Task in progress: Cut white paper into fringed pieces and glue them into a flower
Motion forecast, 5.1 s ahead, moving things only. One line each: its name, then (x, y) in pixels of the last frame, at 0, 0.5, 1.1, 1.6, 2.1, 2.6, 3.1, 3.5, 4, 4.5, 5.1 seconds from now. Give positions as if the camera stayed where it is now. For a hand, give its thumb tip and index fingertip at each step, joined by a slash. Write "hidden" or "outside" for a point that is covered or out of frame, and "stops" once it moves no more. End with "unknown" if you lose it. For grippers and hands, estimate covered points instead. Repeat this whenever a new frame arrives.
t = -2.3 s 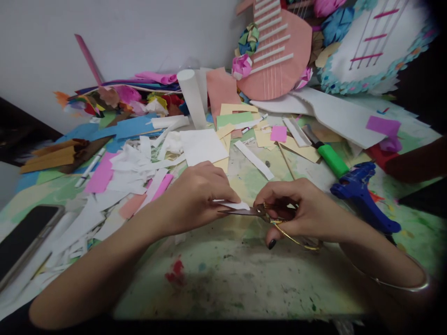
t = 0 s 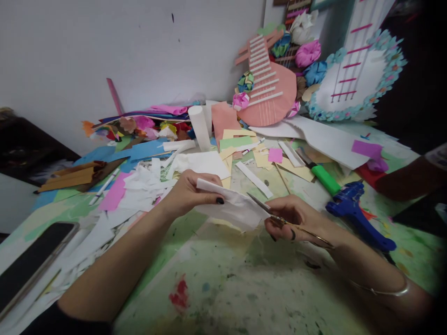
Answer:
gold-handled scissors: (283, 221) (283, 229) (285, 224) (285, 226) (289, 222) (286, 225) (273, 229) (266, 230) (267, 228) (265, 226) (259, 224)
white tissue sheet: (232, 207) (238, 215) (240, 216) (244, 220) (244, 220) (241, 227) (231, 230) (231, 231) (232, 231) (240, 223) (241, 224)
left hand: (224, 202)/(222, 200) (229, 211)/(239, 204) (235, 212)/(242, 208) (242, 223)/(241, 221) (242, 220)/(240, 220) (242, 224)/(239, 225) (243, 222)/(237, 224) (243, 228)/(232, 230) (241, 222)/(242, 220) (250, 227)/(252, 223) (253, 228)/(247, 227)
right hand: (281, 239)/(264, 228) (287, 248)/(256, 223) (285, 242)/(261, 225) (287, 243)/(258, 223) (290, 249)/(260, 223) (280, 253)/(262, 223) (271, 250)/(259, 223) (282, 255)/(261, 231) (286, 252)/(266, 235) (282, 248)/(259, 228) (275, 246)/(259, 218)

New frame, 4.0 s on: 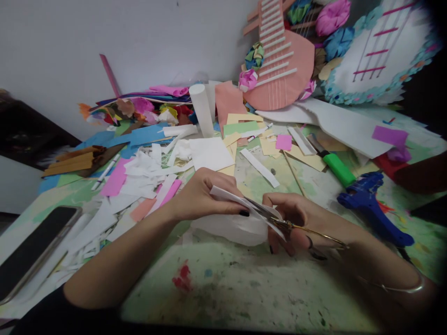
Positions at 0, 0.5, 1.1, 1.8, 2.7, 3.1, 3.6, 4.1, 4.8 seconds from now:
gold-handled scissors: (289, 225) (286, 223) (280, 221) (278, 222) (291, 180) (282, 176) (291, 179) stops
white tissue sheet: (236, 221) (246, 213) (246, 214) (246, 215) (215, 199) (218, 196) (226, 195) (211, 161) (212, 155)
narrow white tissue strip: hidden hidden hidden hidden hidden hidden (272, 184) (254, 188) (250, 184)
left hand: (247, 212)/(247, 210) (256, 217)/(258, 214) (259, 219)/(252, 217) (257, 220)/(255, 218) (224, 174)/(221, 176) (221, 177)/(224, 175) (227, 170)/(228, 171) (220, 147)/(225, 147) (214, 127)/(219, 126)
right hand: (300, 248)/(274, 227) (294, 243)/(266, 219) (285, 240)/(265, 208) (269, 248)/(266, 210) (277, 179)/(276, 171) (285, 181)/(280, 175) (273, 187)/(271, 200) (284, 185)/(272, 178) (274, 192)/(265, 182)

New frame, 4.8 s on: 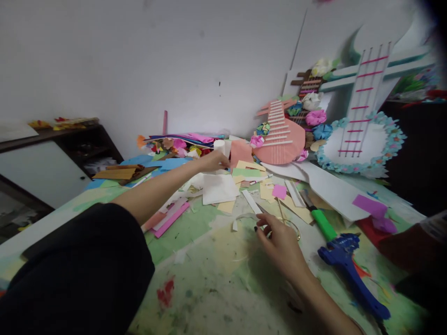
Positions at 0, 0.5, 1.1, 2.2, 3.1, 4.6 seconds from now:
white paper flower: (193, 190) (193, 190) (187, 186) (229, 232) (229, 232) (228, 236)
left hand: (225, 169)/(229, 169) (203, 175)/(204, 170) (198, 181)/(200, 175) (232, 230)/(238, 220) (225, 234)/(238, 218) (223, 225)/(230, 226)
right hand: (259, 228)/(255, 219) (255, 233)/(247, 223) (226, 263)/(220, 235) (246, 230)/(242, 217) (243, 237)/(240, 226) (247, 233)/(242, 229)

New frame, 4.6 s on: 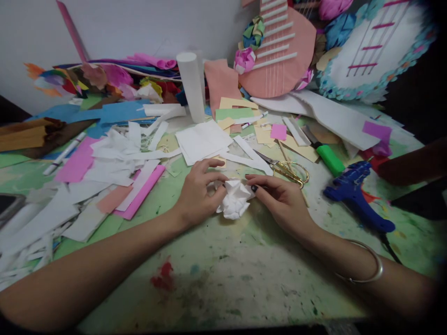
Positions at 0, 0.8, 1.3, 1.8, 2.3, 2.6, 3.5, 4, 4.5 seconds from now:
blue hot glue gun: (352, 190) (352, 190) (352, 190) (352, 190) (352, 190) (350, 190) (331, 152) (298, 192) (290, 197)
left hand: (221, 185)/(230, 183) (226, 188)/(240, 190) (234, 188)/(244, 187) (234, 188)/(242, 188) (234, 187)/(246, 187) (234, 185)/(245, 184) (227, 181)/(233, 179) (227, 185)/(233, 186) (228, 188)/(234, 188)
right hand: (255, 188)/(247, 184) (253, 191)/(251, 194) (256, 191)/(244, 188) (249, 190)/(238, 191) (352, 185)/(358, 169) (357, 208)/(368, 196) (316, 179)/(301, 189) (288, 212)/(287, 210) (278, 214)/(280, 217)

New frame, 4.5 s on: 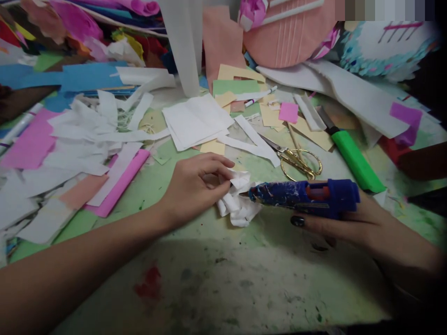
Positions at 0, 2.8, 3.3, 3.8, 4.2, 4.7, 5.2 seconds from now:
blue hot glue gun: (309, 196) (306, 202) (306, 200) (299, 201) (303, 201) (303, 202) (312, 202)
right hand: (292, 218)/(291, 219) (293, 229)/(295, 228) (290, 223)/(294, 224) (286, 227)/(297, 224) (287, 226)/(302, 227) (288, 228)/(302, 226) (297, 228)/(306, 224)

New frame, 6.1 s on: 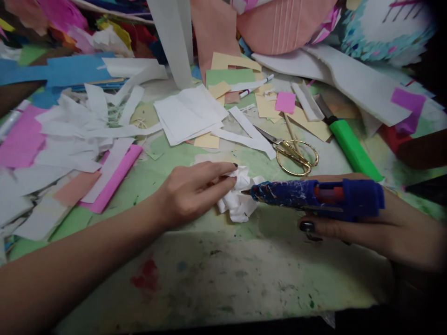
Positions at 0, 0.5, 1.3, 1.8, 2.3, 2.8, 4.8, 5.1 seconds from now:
blue hot glue gun: (321, 197) (325, 198) (326, 199) (327, 199) (368, 186) (368, 183) (382, 195) (373, 194)
left hand: (229, 184)/(236, 184) (227, 192)/(238, 190) (228, 196)/(239, 192) (229, 193)/(243, 186) (237, 217)/(253, 179) (236, 242)/(257, 184) (245, 221)/(262, 184) (262, 239)/(251, 177)
right hand: (307, 225)/(299, 203) (309, 224)/(299, 203) (313, 227)/(301, 195) (314, 225)/(301, 196) (332, 218)/(320, 193) (336, 214)/(318, 192) (342, 226)/(337, 190) (341, 228)/(322, 199)

